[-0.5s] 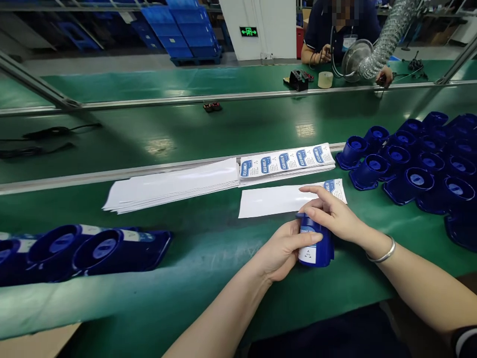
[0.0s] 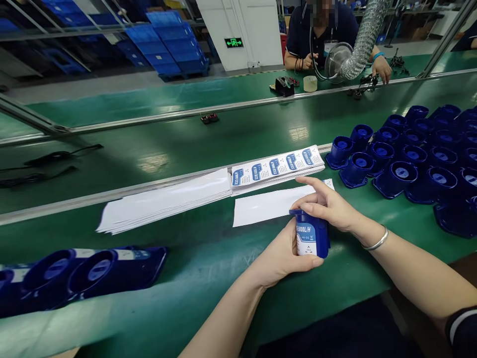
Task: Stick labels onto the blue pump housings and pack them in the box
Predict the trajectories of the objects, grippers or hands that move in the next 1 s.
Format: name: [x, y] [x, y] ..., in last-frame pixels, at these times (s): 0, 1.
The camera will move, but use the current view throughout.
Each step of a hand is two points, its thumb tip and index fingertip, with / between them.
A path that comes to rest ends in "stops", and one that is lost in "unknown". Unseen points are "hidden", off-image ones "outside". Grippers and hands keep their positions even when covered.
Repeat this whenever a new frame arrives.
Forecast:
blue pump housing: [311, 233] [306, 219]
left hand: [326, 260]/[316, 209] [319, 242]/[293, 199]
right hand: [300, 210]/[296, 182] [320, 194]/[310, 173]

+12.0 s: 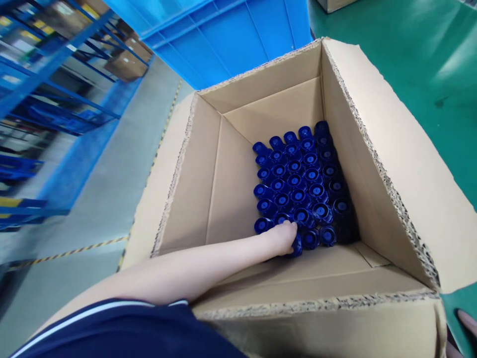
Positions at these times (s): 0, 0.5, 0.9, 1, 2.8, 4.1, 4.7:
blue pump housing: outside outside outside outside [315, 240] hidden hidden
left hand: [294, 246]/[294, 232] [292, 252]/[291, 240] [323, 197]/[313, 193] [360, 193]/[354, 182] [310, 251]/[314, 232] [333, 196]/[323, 197] unknown

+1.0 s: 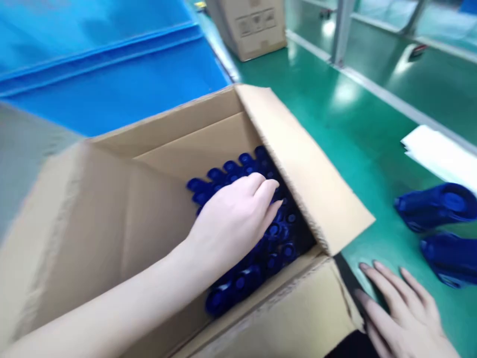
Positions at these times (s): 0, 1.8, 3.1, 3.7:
blue pump housing: [452, 259] [452, 259] [452, 259] [464, 273]
blue pump housing: [437, 207] [277, 263] hidden hidden
left hand: [279, 206]/[277, 198] [273, 276]/[273, 255] [267, 214]/[261, 218] outside

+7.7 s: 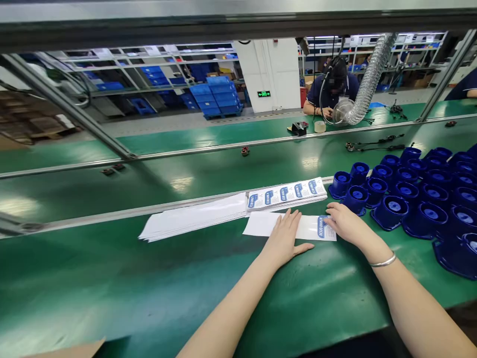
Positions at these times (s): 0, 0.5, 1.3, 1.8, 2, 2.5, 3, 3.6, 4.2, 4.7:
blue pump housing: [355, 200] [355, 200] [355, 200] [354, 195] [347, 194] [284, 214] [274, 235] [283, 236] stops
white label backing sheet: [291, 227] [280, 237] [217, 209] hidden hidden hidden hidden hidden hidden hidden
blue and white product label: [326, 228] [326, 232] [305, 207] [354, 170] [348, 160] [313, 224] [308, 207] [307, 226] [300, 235] [300, 236]
left hand: [313, 247]/[305, 214] [299, 243]/[301, 223] [237, 208]/[234, 196] [320, 251]/[317, 230] [323, 232]/[329, 231] [275, 213]/[291, 210] [264, 223]/[287, 224] [273, 229]/[287, 227] [279, 230]/[279, 218] [281, 233]/[280, 220]
right hand: [326, 218]/[324, 215] [335, 219]/[334, 223] [318, 218]/[315, 204] [346, 198]/[357, 171] [331, 201]/[351, 170] [315, 235]/[319, 224] [310, 208]/[313, 200] [299, 230]/[308, 229] [293, 237]/[305, 237] [291, 242]/[300, 236]

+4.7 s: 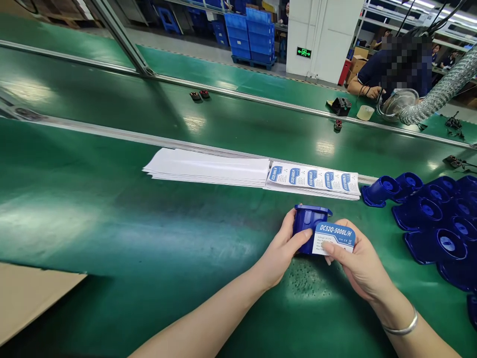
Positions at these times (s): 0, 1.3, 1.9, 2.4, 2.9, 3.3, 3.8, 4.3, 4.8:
blue and white product label: [333, 239] [332, 238] [332, 238] [332, 239] [332, 239] [328, 243] [329, 237] [333, 234] [323, 231]
left hand: [310, 226]/[305, 207] [311, 231]/[305, 209] [311, 230]/[304, 209] [318, 238]/[305, 209] [319, 238]/[304, 208] [313, 226]/[302, 208] [319, 235]/[306, 212] [313, 227]/[301, 204] [313, 227]/[307, 214]
right hand: [324, 245]/[332, 238] [323, 242]/[331, 236] [322, 242]/[332, 239] [322, 242]/[331, 238] [323, 241]/[331, 239] [319, 245]/[327, 241] [326, 236]/[327, 235] [334, 232]/[331, 231] [339, 230]/[343, 242]

